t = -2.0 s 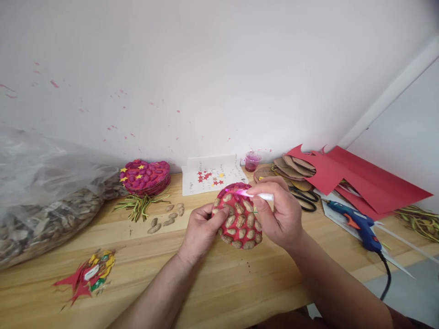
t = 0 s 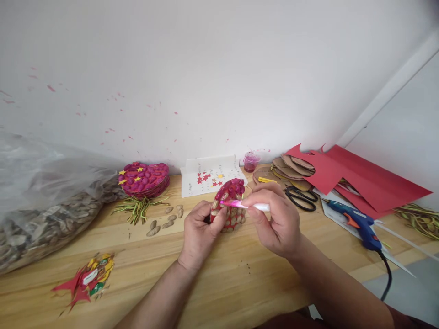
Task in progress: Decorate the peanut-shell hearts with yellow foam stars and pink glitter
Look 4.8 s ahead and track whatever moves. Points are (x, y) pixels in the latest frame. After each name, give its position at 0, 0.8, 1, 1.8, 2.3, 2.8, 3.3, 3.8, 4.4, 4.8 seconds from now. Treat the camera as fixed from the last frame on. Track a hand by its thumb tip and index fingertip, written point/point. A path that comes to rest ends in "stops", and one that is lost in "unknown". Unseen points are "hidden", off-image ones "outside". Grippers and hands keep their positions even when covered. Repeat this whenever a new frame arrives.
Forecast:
left hand: (225, 209)/(218, 224) (224, 209)/(219, 224) (223, 209)/(218, 224) (222, 208)/(214, 224) (224, 206)/(220, 219) (224, 206)/(223, 214) (223, 204)/(220, 217) stops

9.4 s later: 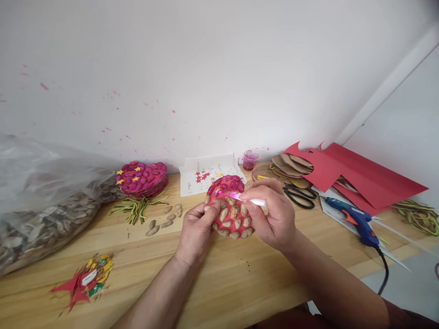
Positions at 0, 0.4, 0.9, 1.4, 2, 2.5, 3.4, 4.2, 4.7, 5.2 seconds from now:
red craft base covered in partly painted peanut shells: (230, 207) (230, 207) (230, 208) (230, 206) (227, 203) (227, 202) (225, 196) (221, 198) stops
white and pink brush: (244, 197) (243, 195) (244, 195) (245, 193) (241, 202) (247, 194) (249, 198) (273, 142) (252, 153) (256, 149)
left hand: (222, 203)/(219, 213) (223, 203)/(219, 212) (223, 203)/(219, 212) (222, 203)/(220, 212) (221, 205)/(217, 218) (220, 205)/(219, 217) (221, 206)/(219, 220) (214, 201)/(211, 216) (214, 201)/(212, 213) (215, 201)/(213, 213)
right hand: (248, 201)/(242, 199) (248, 198)/(242, 195) (249, 198)/(244, 195) (250, 197)/(246, 194) (246, 206)/(241, 203) (252, 200)/(246, 197) (256, 204)/(249, 200) (275, 139)/(272, 141) (250, 150)/(253, 154) (254, 147)/(255, 151)

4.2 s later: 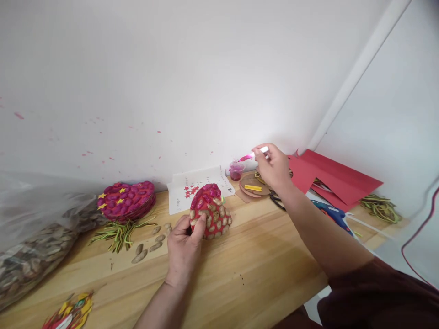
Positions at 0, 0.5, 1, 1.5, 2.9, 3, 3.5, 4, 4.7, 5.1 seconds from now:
white and pink brush: (253, 154) (237, 164) (240, 160) (245, 180) (232, 207) (232, 208) (233, 208) (233, 210) (233, 206) (230, 213)
left hand: (204, 216)/(201, 232) (204, 216)/(202, 229) (204, 216)/(204, 228) (207, 218)/(202, 235) (210, 220)/(206, 236) (210, 219)/(206, 237) (209, 220)/(212, 229) (209, 219)/(212, 229) (210, 219)/(209, 233) (210, 219)/(210, 233)
right hand: (254, 152)/(253, 154) (235, 162)/(238, 165) (238, 159)/(240, 162) (252, 170)/(246, 174) (238, 211)/(232, 207) (237, 212)/(231, 208) (238, 212)/(232, 209) (238, 214)/(232, 210) (239, 210)/(233, 206) (234, 217)/(228, 214)

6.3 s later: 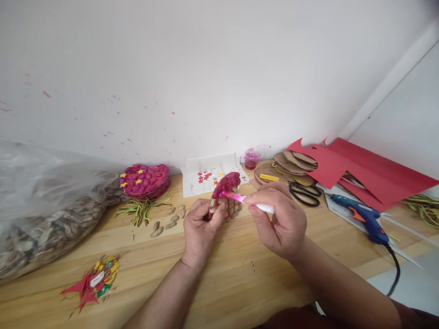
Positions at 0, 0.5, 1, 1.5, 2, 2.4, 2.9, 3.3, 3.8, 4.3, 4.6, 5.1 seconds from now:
red craft base covered in partly painted peanut shells: (226, 197) (230, 201) (233, 203) (230, 202) (230, 203) (230, 203) (230, 202) (230, 202) (230, 203) (231, 205) (231, 205) (230, 200)
white and pink brush: (248, 201) (252, 192) (253, 190) (245, 196) (243, 198) (243, 198) (246, 195) (250, 192) (249, 193) (242, 196) stops
right hand: (250, 206)/(245, 203) (258, 195)/(253, 192) (258, 194)/(253, 190) (250, 201)/(244, 196) (247, 202)/(241, 199) (247, 200)/(242, 197) (253, 198)/(247, 195) (256, 195)/(250, 193) (254, 196)/(248, 194) (249, 198)/(242, 196) (247, 198)/(241, 197) (248, 201)/(242, 199)

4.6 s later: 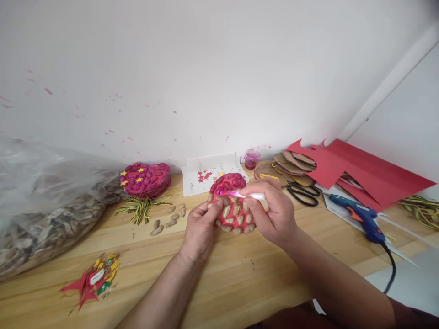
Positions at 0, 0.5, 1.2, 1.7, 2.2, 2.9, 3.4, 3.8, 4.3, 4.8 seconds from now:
red craft base covered in partly painted peanut shells: (232, 204) (231, 199) (225, 192) (225, 191) (225, 191) (226, 193) (226, 196) stops
white and pink brush: (244, 195) (244, 197) (242, 206) (242, 208) (243, 207) (244, 202) (246, 198) (245, 199) (244, 197) (242, 203)
right hand: (249, 197)/(242, 196) (249, 200)/(243, 197) (249, 212)/(242, 210) (247, 213)/(242, 210) (248, 212)/(242, 210) (250, 209)/(244, 206) (251, 204)/(246, 200) (251, 203)/(245, 200) (251, 202)/(245, 199) (247, 210)/(240, 206)

